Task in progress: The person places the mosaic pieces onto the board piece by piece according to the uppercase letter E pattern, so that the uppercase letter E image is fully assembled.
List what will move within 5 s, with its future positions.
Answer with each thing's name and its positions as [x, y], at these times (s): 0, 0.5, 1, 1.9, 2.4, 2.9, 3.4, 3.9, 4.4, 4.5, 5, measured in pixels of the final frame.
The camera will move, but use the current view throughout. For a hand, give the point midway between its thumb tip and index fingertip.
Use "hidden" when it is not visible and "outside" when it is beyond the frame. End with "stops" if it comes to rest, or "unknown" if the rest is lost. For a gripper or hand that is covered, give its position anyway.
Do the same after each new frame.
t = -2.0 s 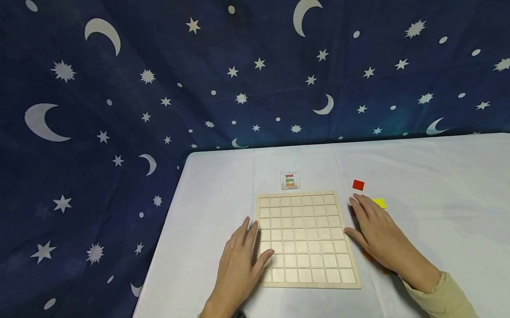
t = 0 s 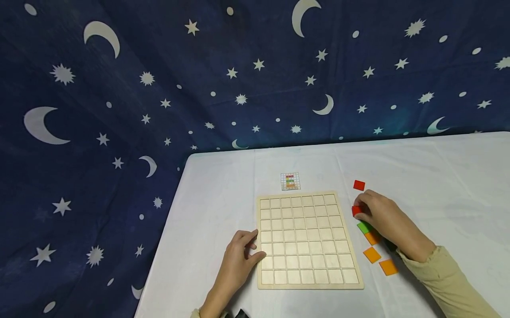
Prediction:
red square tile: [357, 211] [353, 210] [337, 208] [313, 210] stops
right hand: [359, 215] [355, 213] [340, 209] [315, 212] [311, 212] [310, 213] [312, 209] [333, 207] [354, 207] [357, 208] [366, 208]

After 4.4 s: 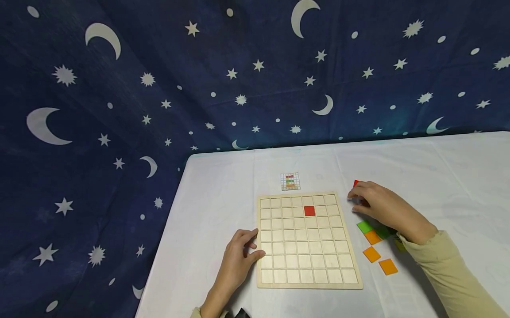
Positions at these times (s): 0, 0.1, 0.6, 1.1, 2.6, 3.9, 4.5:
red square tile: [367, 203] [367, 203] [366, 202] [366, 202] [319, 204] [299, 211] [298, 211]
right hand: [354, 207] [357, 207] [366, 207] [367, 208] [321, 209] [298, 213] [298, 211]

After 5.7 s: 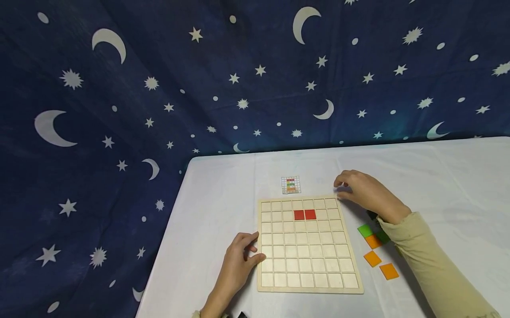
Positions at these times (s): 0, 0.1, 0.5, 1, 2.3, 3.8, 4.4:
red square tile: [359, 188] [359, 188] [359, 188] [359, 186] [356, 187] [301, 199] [288, 208]
right hand: [339, 194] [342, 193] [348, 189] [355, 187] [357, 191] [302, 203] [287, 211]

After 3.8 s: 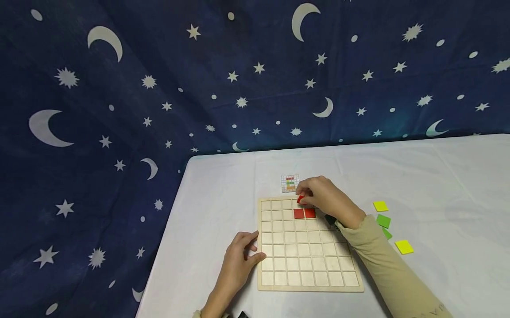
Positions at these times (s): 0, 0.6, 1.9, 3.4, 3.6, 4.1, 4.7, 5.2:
red square tile: [300, 198] [287, 207] [286, 214] stops
right hand: [302, 202] [287, 210] [285, 215] [317, 206] [326, 204] [348, 202] [370, 204] [380, 207]

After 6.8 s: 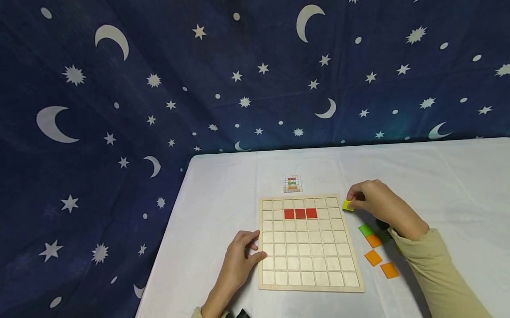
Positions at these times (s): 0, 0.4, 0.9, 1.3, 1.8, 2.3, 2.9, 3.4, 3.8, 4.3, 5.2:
yellow square tile: [348, 206] [330, 212] [314, 215] [300, 218] [291, 224] stops
right hand: [352, 207] [334, 213] [316, 216] [303, 220] [294, 225] [291, 226] [292, 226] [303, 224] [317, 222] [334, 223] [359, 234]

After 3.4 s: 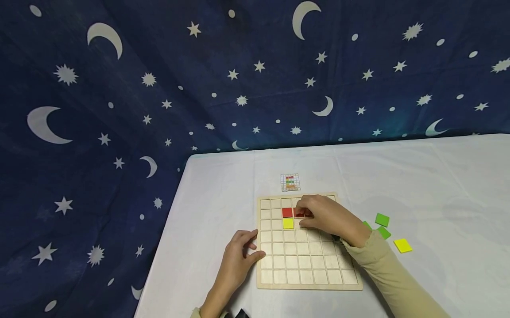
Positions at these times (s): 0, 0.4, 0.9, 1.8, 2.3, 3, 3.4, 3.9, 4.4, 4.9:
green square tile: [367, 225] [367, 225] [367, 225] [367, 225] [364, 227] [359, 225] [344, 222] [319, 224] [300, 228] [290, 233]
right hand: [301, 222] [315, 221] [332, 221] [357, 232] [361, 231] [359, 229] [344, 225] [319, 227] [301, 232] [290, 236]

